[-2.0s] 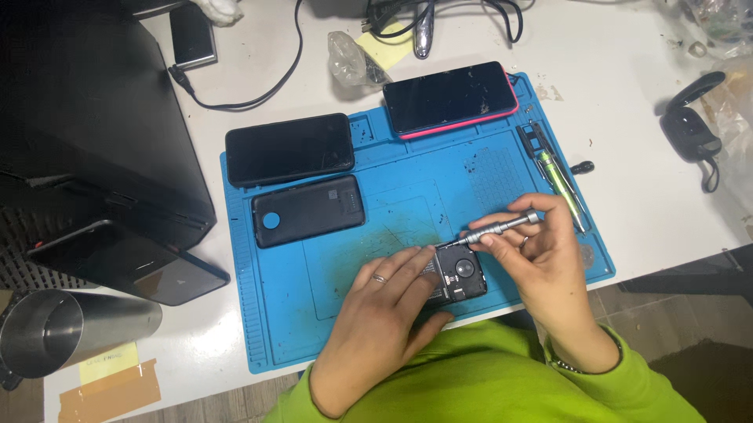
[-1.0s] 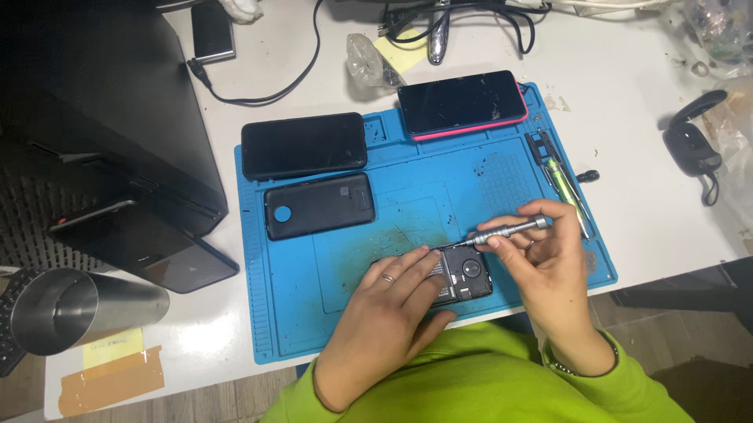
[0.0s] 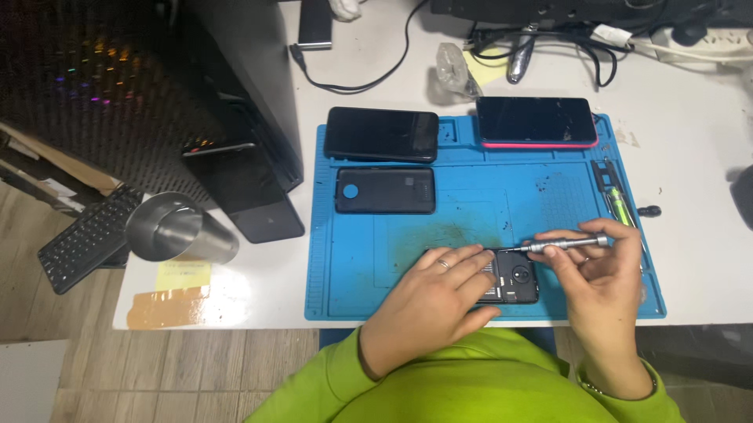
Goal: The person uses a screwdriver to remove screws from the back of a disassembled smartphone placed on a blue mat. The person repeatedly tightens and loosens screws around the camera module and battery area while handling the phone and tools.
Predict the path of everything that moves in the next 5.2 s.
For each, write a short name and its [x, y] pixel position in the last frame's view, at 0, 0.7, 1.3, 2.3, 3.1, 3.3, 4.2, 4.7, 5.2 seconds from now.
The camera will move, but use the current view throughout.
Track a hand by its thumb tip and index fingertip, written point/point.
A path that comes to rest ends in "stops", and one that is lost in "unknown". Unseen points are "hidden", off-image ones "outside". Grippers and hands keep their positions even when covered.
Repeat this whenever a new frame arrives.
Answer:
silver precision screwdriver: [558, 244] [559, 244] [558, 244] [560, 243] [552, 244] [528, 238] [542, 222] [542, 221] [522, 231]
right hand: [553, 249]/[586, 230] [549, 248]/[583, 230] [547, 247]/[580, 228] [551, 249]/[584, 228] [537, 254]/[572, 215] [516, 253]/[544, 200] [526, 234]/[568, 182] [525, 235]/[566, 184] [523, 246]/[530, 203]

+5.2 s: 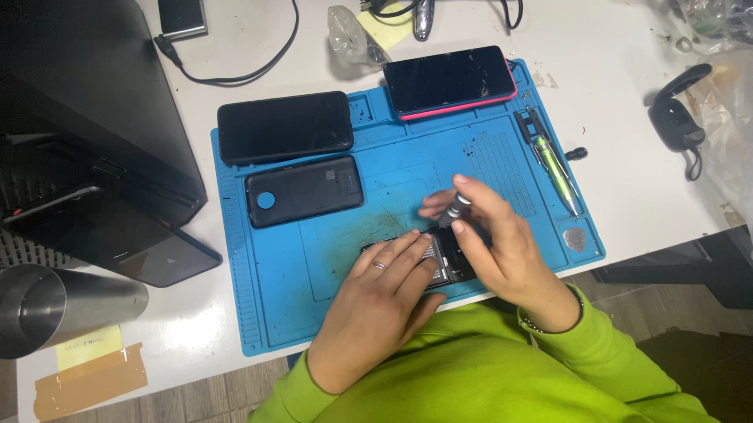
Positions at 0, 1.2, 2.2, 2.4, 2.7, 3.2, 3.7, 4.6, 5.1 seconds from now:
silver precision screwdriver: [452, 213] [470, 199] [457, 203] [456, 206] [460, 203] [454, 207] [454, 209] [456, 217] [450, 212]
right hand: [457, 227]/[454, 181] [445, 221]/[481, 166] [444, 227]/[465, 166] [454, 225]/[463, 173] [459, 220]/[468, 169] [451, 228]/[458, 178] [442, 228]/[459, 179] [454, 232]/[460, 182] [432, 231]/[456, 182]

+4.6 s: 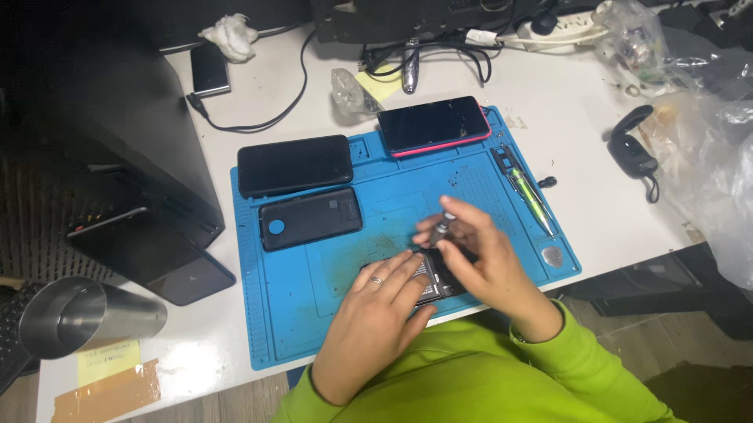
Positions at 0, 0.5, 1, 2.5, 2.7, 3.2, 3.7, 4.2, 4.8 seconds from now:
silver precision screwdriver: [440, 231] [436, 230] [438, 226] [435, 171] [430, 173] [401, 173] [393, 172] [490, 198] [487, 198]
right hand: [440, 246]/[441, 201] [422, 248]/[439, 202] [437, 242]/[442, 200] [422, 194]/[438, 134] [418, 196]/[432, 136] [392, 192]/[395, 137] [384, 186]/[390, 136] [479, 217]/[504, 159] [479, 211]/[509, 160]

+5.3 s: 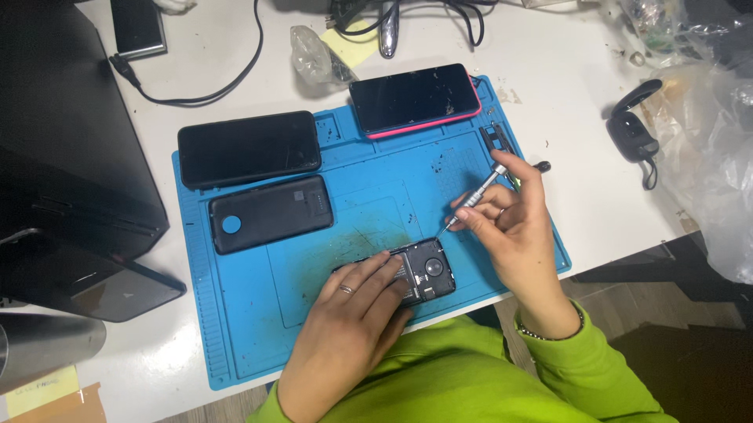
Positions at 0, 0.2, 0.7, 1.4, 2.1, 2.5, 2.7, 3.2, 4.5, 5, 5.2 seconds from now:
silver precision screwdriver: [473, 199] [472, 199] [472, 201] [465, 212] [459, 218] [456, 217] [465, 213] [453, 220] [473, 177] [421, 170] [419, 171]
right hand: [460, 215]/[494, 155] [459, 215]/[494, 158] [459, 216]/[493, 158] [449, 230]/[483, 174] [462, 235]/[472, 184] [454, 233]/[464, 185] [441, 232]/[478, 182] [445, 236]/[456, 187] [453, 193]/[489, 131] [414, 187]/[423, 126] [413, 189]/[419, 129]

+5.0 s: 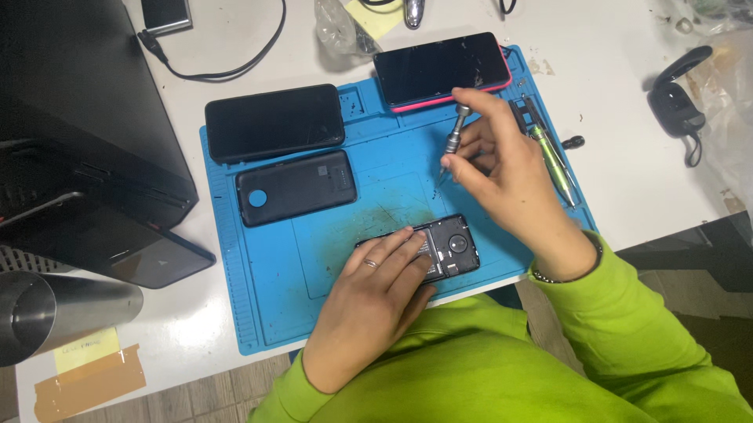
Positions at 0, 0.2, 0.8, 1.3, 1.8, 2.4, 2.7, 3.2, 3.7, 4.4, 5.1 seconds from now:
silver precision screwdriver: [453, 143] [450, 144] [491, 207] [493, 218] [496, 218] [496, 220] [497, 221] [495, 222] [459, 238] [456, 228] [452, 241]
right hand: [444, 161]/[456, 96] [443, 164]/[452, 99] [485, 224]/[518, 180] [485, 233]/[514, 203] [487, 234]/[515, 203] [488, 236]/[516, 205] [489, 237]/[515, 204] [487, 238]/[512, 207] [452, 257]/[456, 201] [456, 245]/[458, 193] [457, 255]/[457, 208]

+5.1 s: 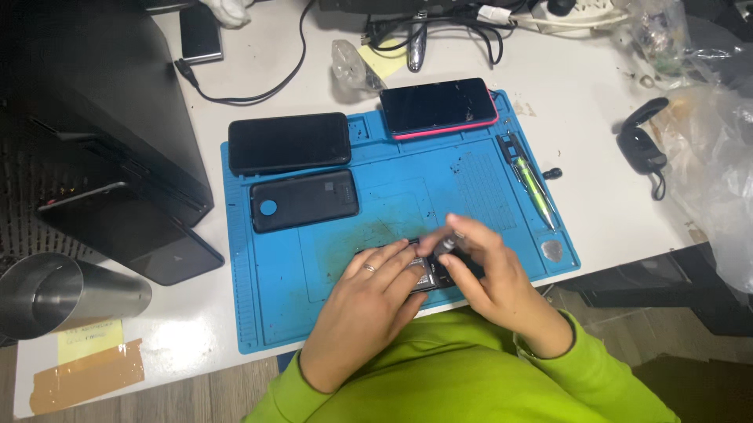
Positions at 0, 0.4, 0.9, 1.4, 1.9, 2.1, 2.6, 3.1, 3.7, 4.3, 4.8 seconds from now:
silver precision screwdriver: [442, 247] [449, 244] [444, 256] [447, 254] [436, 252] [463, 216] [448, 167] [448, 167] [506, 217] [512, 301] [519, 283]
right hand: [446, 261]/[447, 216] [435, 263]/[459, 219] [442, 268]/[448, 237] [421, 265]/[459, 229] [436, 266]/[447, 249] [441, 243]/[470, 174] [434, 177]/[450, 122] [433, 178]/[448, 129] [494, 227]/[504, 191] [501, 308]/[516, 301] [511, 291]/[532, 281]

